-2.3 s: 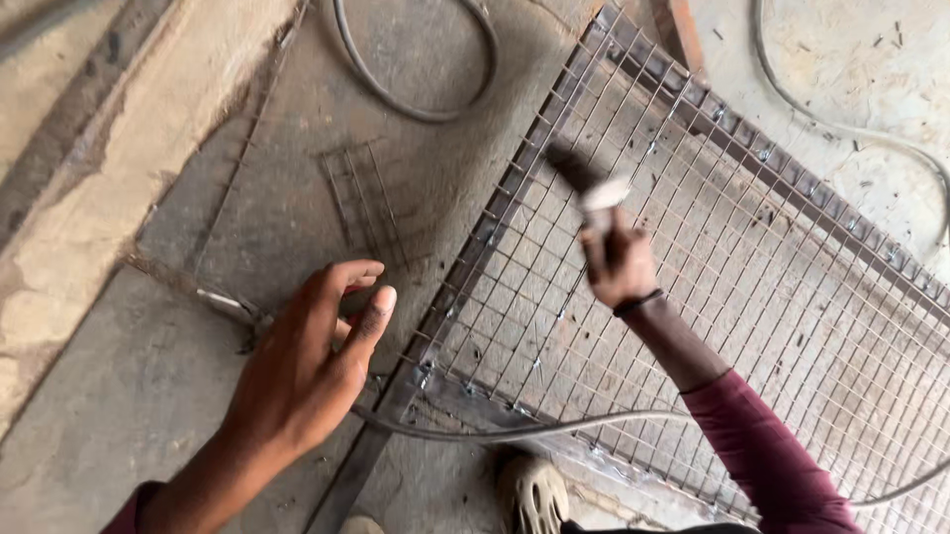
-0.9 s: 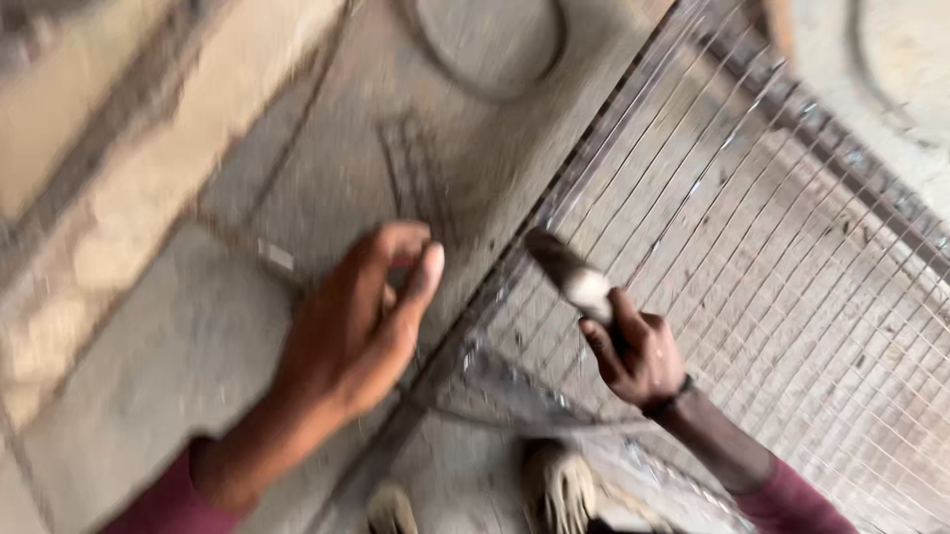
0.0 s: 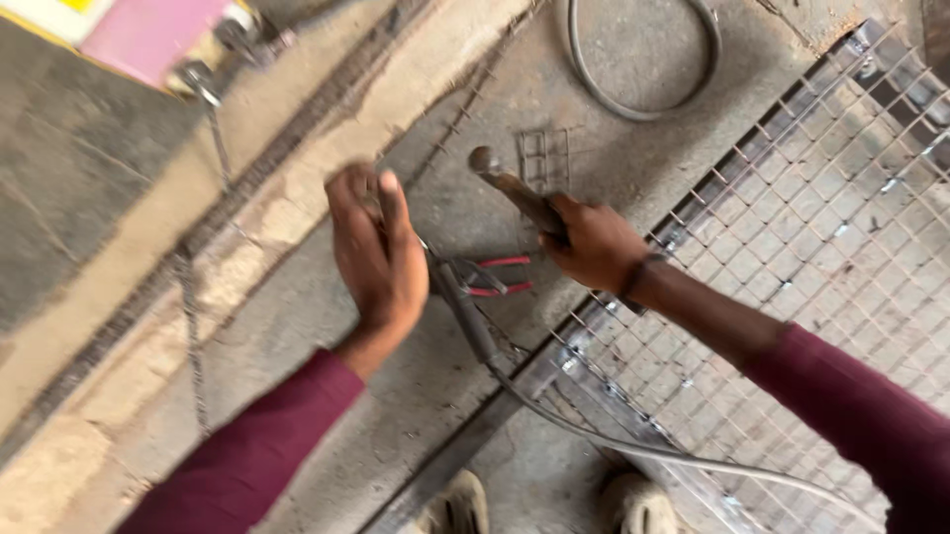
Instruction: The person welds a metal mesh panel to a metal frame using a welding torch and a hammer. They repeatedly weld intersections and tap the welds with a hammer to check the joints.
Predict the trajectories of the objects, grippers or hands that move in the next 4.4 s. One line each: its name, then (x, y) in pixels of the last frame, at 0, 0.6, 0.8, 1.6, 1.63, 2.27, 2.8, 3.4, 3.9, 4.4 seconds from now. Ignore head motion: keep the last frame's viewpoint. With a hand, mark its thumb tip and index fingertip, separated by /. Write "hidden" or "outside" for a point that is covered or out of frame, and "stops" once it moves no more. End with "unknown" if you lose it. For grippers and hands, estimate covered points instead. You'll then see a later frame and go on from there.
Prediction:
wooden-handled hammer: (520, 194) (519, 156) (519, 156) (522, 166) (524, 165) (528, 178) (801, 115) (862, 139) (852, 132) outside
black welding electrode holder with cable: (463, 309) (463, 309) (463, 309) (687, 334) (737, 339) outside outside outside (895, 416) (787, 284)
left hand: (387, 176)/(372, 169) (413, 282)/(401, 313) (404, 231)/(400, 264) (485, 158)/(453, 134) (484, 156)/(454, 136) (477, 167)/(465, 136) (754, 125)/(749, 72) (886, 149)/(880, 118) (880, 144)/(860, 126) (948, 112)/(904, 113)
right hand: (548, 240)/(550, 216) (500, 224)/(510, 205) (459, 266)/(501, 241) (667, 370)/(687, 325) (712, 371)/(733, 327) (915, 446)/(906, 411) (913, 496)/(904, 463) (906, 437)/(920, 418) (866, 426)/(904, 414) (778, 296)/(792, 283)

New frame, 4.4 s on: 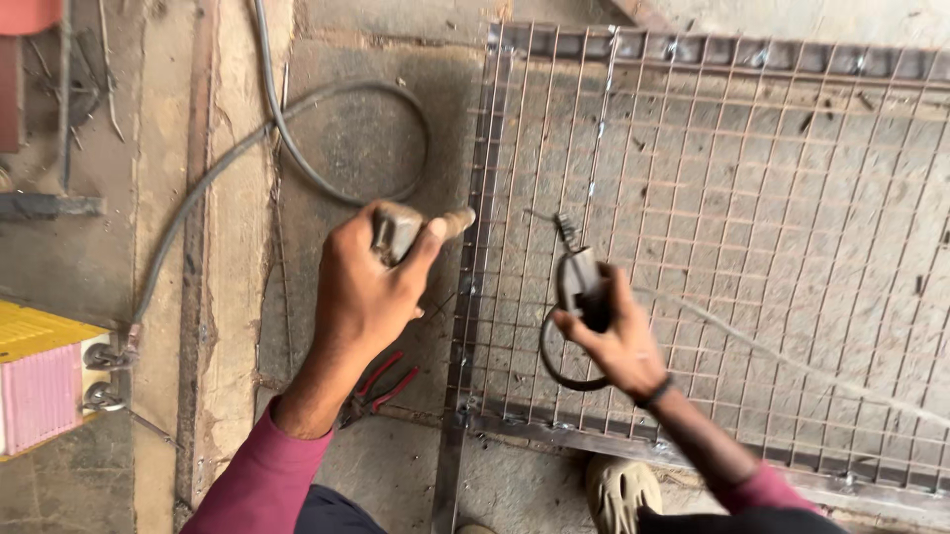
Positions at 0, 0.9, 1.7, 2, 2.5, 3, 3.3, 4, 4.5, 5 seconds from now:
wooden-handled hammer: (420, 230) (435, 202) (433, 194) (438, 194) (439, 192) stops
black welding electrode holder with cable: (583, 277) (551, 258) (548, 245) (550, 248) (546, 250) (546, 251) (552, 254) (549, 249) (543, 247) (548, 252)
left hand: (440, 222)/(419, 243) (440, 222)/(441, 233) (435, 216)/(437, 230) (440, 214)/(440, 225) (438, 214)/(433, 227) (438, 214)/(437, 226) (441, 209)/(435, 225) (439, 212)/(437, 225) (440, 210)/(434, 227) (441, 208)/(434, 219)
right hand: (556, 320)/(595, 264) (537, 291)/(555, 233) (543, 275)/(552, 227) (541, 274)/(549, 230) stops

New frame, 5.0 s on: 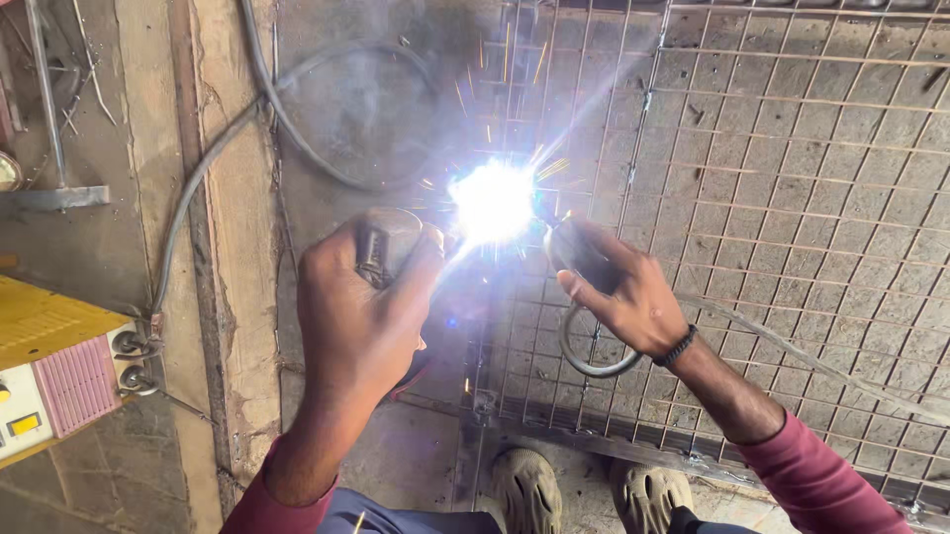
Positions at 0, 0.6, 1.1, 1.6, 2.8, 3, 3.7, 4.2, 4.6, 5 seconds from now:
left hand: (432, 237)/(426, 245) (429, 234)/(425, 258) (432, 235)/(428, 247) (432, 231)/(425, 250) (431, 230)/(428, 245) (432, 228)/(429, 246) (427, 224)/(424, 239) (430, 221)/(425, 236) (430, 222)/(424, 235) (423, 219)/(429, 226)

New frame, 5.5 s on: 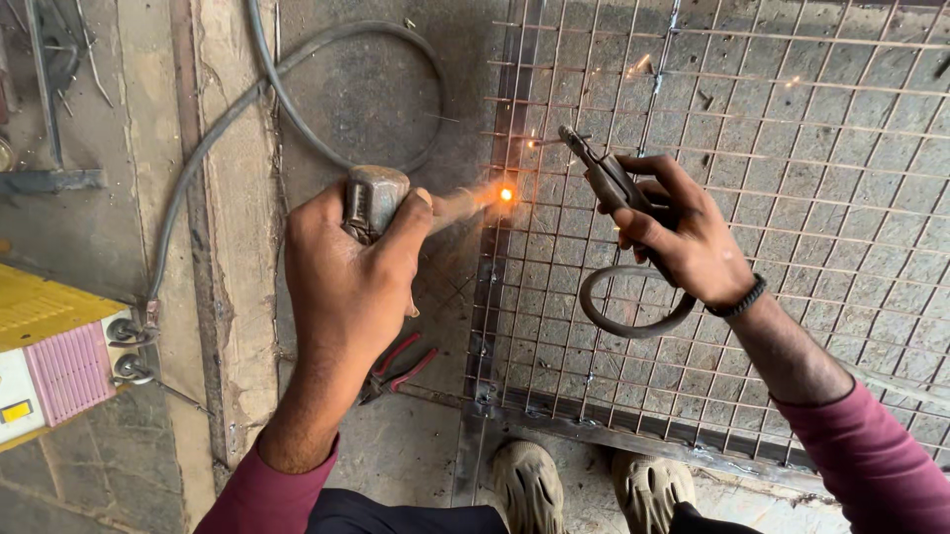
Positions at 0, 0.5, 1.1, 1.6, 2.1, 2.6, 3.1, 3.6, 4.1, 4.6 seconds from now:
wooden-handled hammer: (416, 203) (411, 205) (404, 216) (408, 214) (407, 140) (462, 231) (487, 234) (426, 241) (418, 236) (331, 236)
black welding electrode holder with cable: (619, 191) (614, 239) (632, 275) (626, 281) (643, 284) (648, 284) (657, 283) (665, 279) (672, 282) (684, 277)
left hand: (421, 195)/(421, 213) (423, 198)/(423, 223) (424, 209)/(427, 234) (432, 206)/(434, 224) (465, 159)/(466, 142) (462, 267)/(466, 278) (485, 259)/(474, 267) (435, 277)/(456, 278) (403, 274)/(441, 267) (297, 216)/(319, 182)
right hand: (618, 218)/(619, 164) (606, 278)/(624, 211) (617, 320)/(641, 247) (615, 325)/(639, 251) (633, 336)/(658, 262) (637, 335)/(665, 257) (646, 333)/(676, 253) (654, 331)/(686, 247) (657, 332)/(692, 246) (667, 333)/(703, 244)

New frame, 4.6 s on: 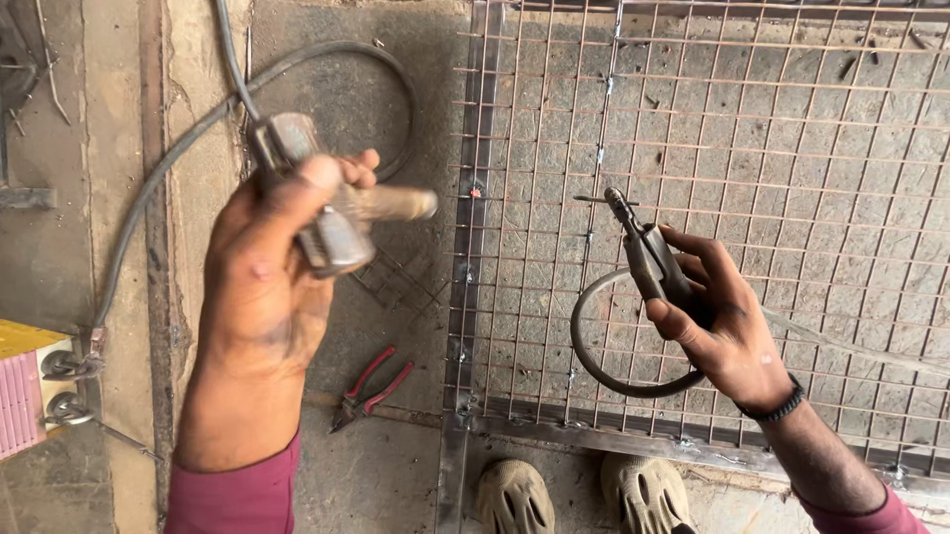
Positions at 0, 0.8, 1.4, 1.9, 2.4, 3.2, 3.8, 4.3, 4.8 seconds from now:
wooden-handled hammer: (344, 202) (395, 136) (410, 140) (402, 139) (428, 61) (429, 47) (394, 82) (430, 41) (433, 35)
black welding electrode holder with cable: (655, 263) (845, 172) (616, 161) (582, 126) (602, 127) (635, 128) (623, 120) (615, 122) (616, 132)
left hand: (317, 176)/(335, 152) (405, 98)/(399, 107) (418, 89)/(427, 111) (385, 85)/(399, 111) (463, 70)/(442, 112) (454, 57)/(440, 101) (404, 68)/(413, 104) (461, 58)/(447, 118) (467, 55)/(448, 120)
right hand: (650, 311)/(665, 236) (771, 239)/(836, 153) (600, 200)/(615, 115) (587, 180)/(592, 84) outside (617, 165)/(573, 134) (601, 145)/(559, 130) (597, 137)/(552, 125) (605, 142)/(555, 143)

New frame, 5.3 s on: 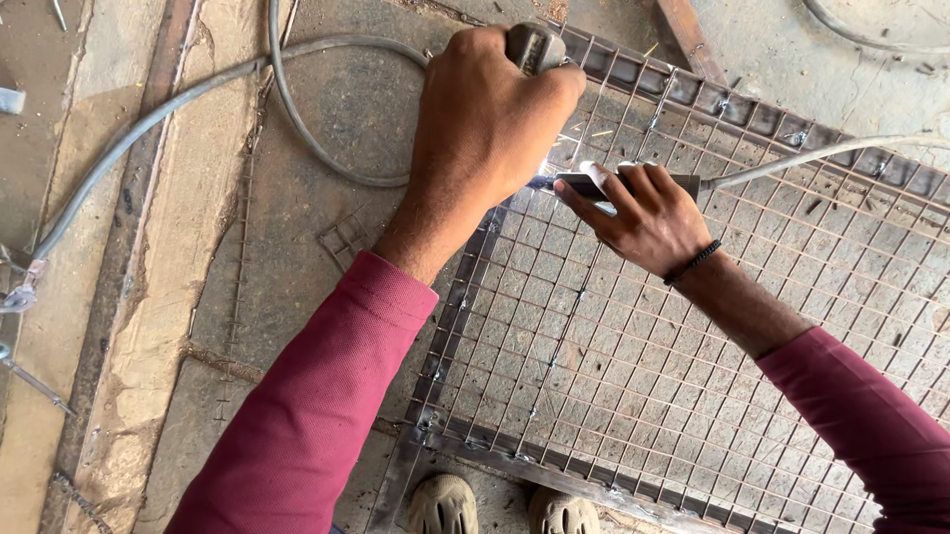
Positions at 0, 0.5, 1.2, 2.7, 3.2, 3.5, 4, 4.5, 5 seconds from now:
wooden-handled hammer: (534, 52) (529, 54) (531, 49) (526, 47) (526, 48) (520, 46) (522, 42) stops
left hand: (551, 80)/(520, 128) (547, 77)/(516, 124) (549, 77)/(516, 122) (540, 72)/(510, 116) (544, 73)/(510, 113) (541, 74)/(518, 104) (541, 69)/(516, 82) (552, 67)/(523, 71) (544, 62)/(513, 82)
right hand: (598, 200)/(559, 184) (597, 201)/(562, 187) (593, 203)/(560, 181) (589, 211)/(563, 190) (589, 208)/(560, 184) (591, 205)/(562, 182) (587, 220)/(561, 184) (583, 218)/(558, 176) (584, 212)/(569, 182)

